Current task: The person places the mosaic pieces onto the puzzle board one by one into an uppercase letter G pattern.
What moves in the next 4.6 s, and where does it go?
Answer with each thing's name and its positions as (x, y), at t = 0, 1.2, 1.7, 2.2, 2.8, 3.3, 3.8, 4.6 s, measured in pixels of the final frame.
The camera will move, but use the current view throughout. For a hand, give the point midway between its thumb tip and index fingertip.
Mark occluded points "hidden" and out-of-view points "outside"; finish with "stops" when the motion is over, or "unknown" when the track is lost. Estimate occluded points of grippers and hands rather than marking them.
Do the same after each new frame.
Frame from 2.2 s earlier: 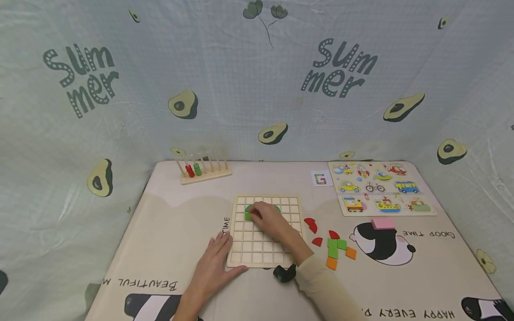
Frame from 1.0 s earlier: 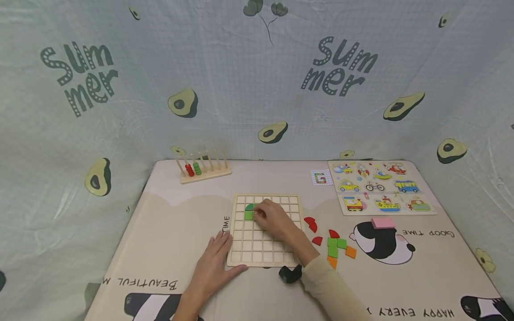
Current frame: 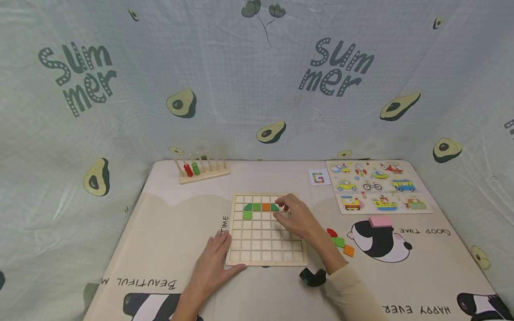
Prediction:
orange square mosaic tile: (349, 251) hidden hidden (349, 250) (350, 248) (349, 242) (329, 229) (293, 217)
right hand: (271, 209) (312, 222) (333, 232) (341, 244) (341, 249) (342, 243) (324, 230) (290, 217)

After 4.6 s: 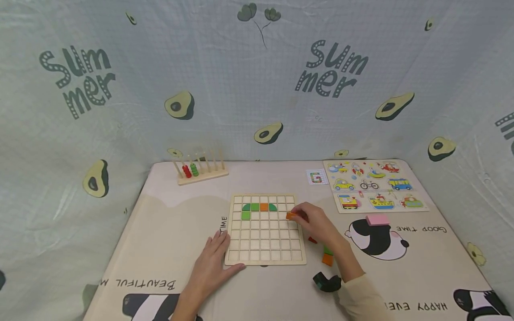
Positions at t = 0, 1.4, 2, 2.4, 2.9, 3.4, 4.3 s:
orange square mosaic tile: (291, 216) (246, 222) stops
right hand: (288, 216) (243, 221) (243, 223) (245, 221) (259, 218) (279, 218) (321, 226)

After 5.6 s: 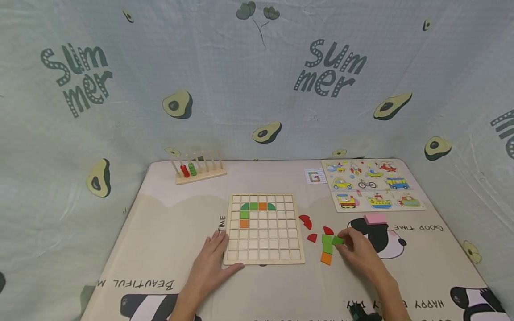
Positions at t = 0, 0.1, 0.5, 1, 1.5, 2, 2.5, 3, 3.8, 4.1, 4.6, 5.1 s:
green square mosaic tile: (337, 240) (337, 240) (337, 235) (325, 223) (301, 214) (274, 216) (256, 226) (246, 232) stops
right hand: (334, 242) (334, 242) (335, 236) (321, 224) (299, 216) (271, 218) (255, 226) (243, 233) (240, 233) (242, 231) (256, 225) (272, 219)

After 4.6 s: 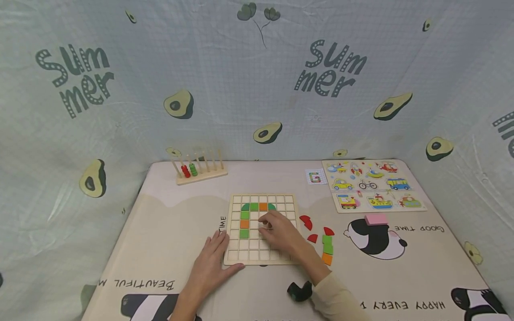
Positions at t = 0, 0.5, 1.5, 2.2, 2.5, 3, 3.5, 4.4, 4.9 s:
red quarter-circle mosaic tile: (304, 218) (304, 218) (305, 218) (305, 219) (304, 218) (304, 215) (296, 216) (267, 225) (250, 236)
right hand: (256, 226) (272, 219) (299, 217) (301, 220) (301, 220) (297, 216) (288, 215) (263, 227) (246, 239)

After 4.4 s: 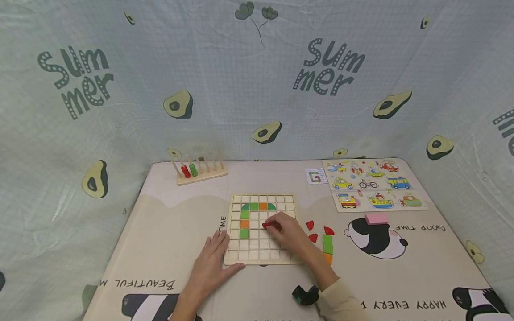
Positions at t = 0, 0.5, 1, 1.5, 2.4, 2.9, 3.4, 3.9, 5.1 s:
red quarter-circle mosaic tile: (267, 225) (249, 235) (244, 240) stops
right hand: (263, 227) (246, 238) (239, 243) (240, 244) (254, 234) (274, 228) (299, 228) (317, 233) (321, 238)

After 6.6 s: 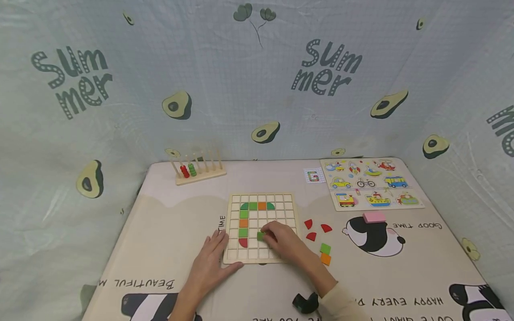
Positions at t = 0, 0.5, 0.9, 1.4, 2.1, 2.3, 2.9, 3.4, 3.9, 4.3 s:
green square mosaic tile: (261, 235) (253, 241) stops
right hand: (258, 236) (250, 241) (249, 243) (250, 240) (271, 236) (279, 237) (302, 240) (316, 248) (322, 260) (320, 256)

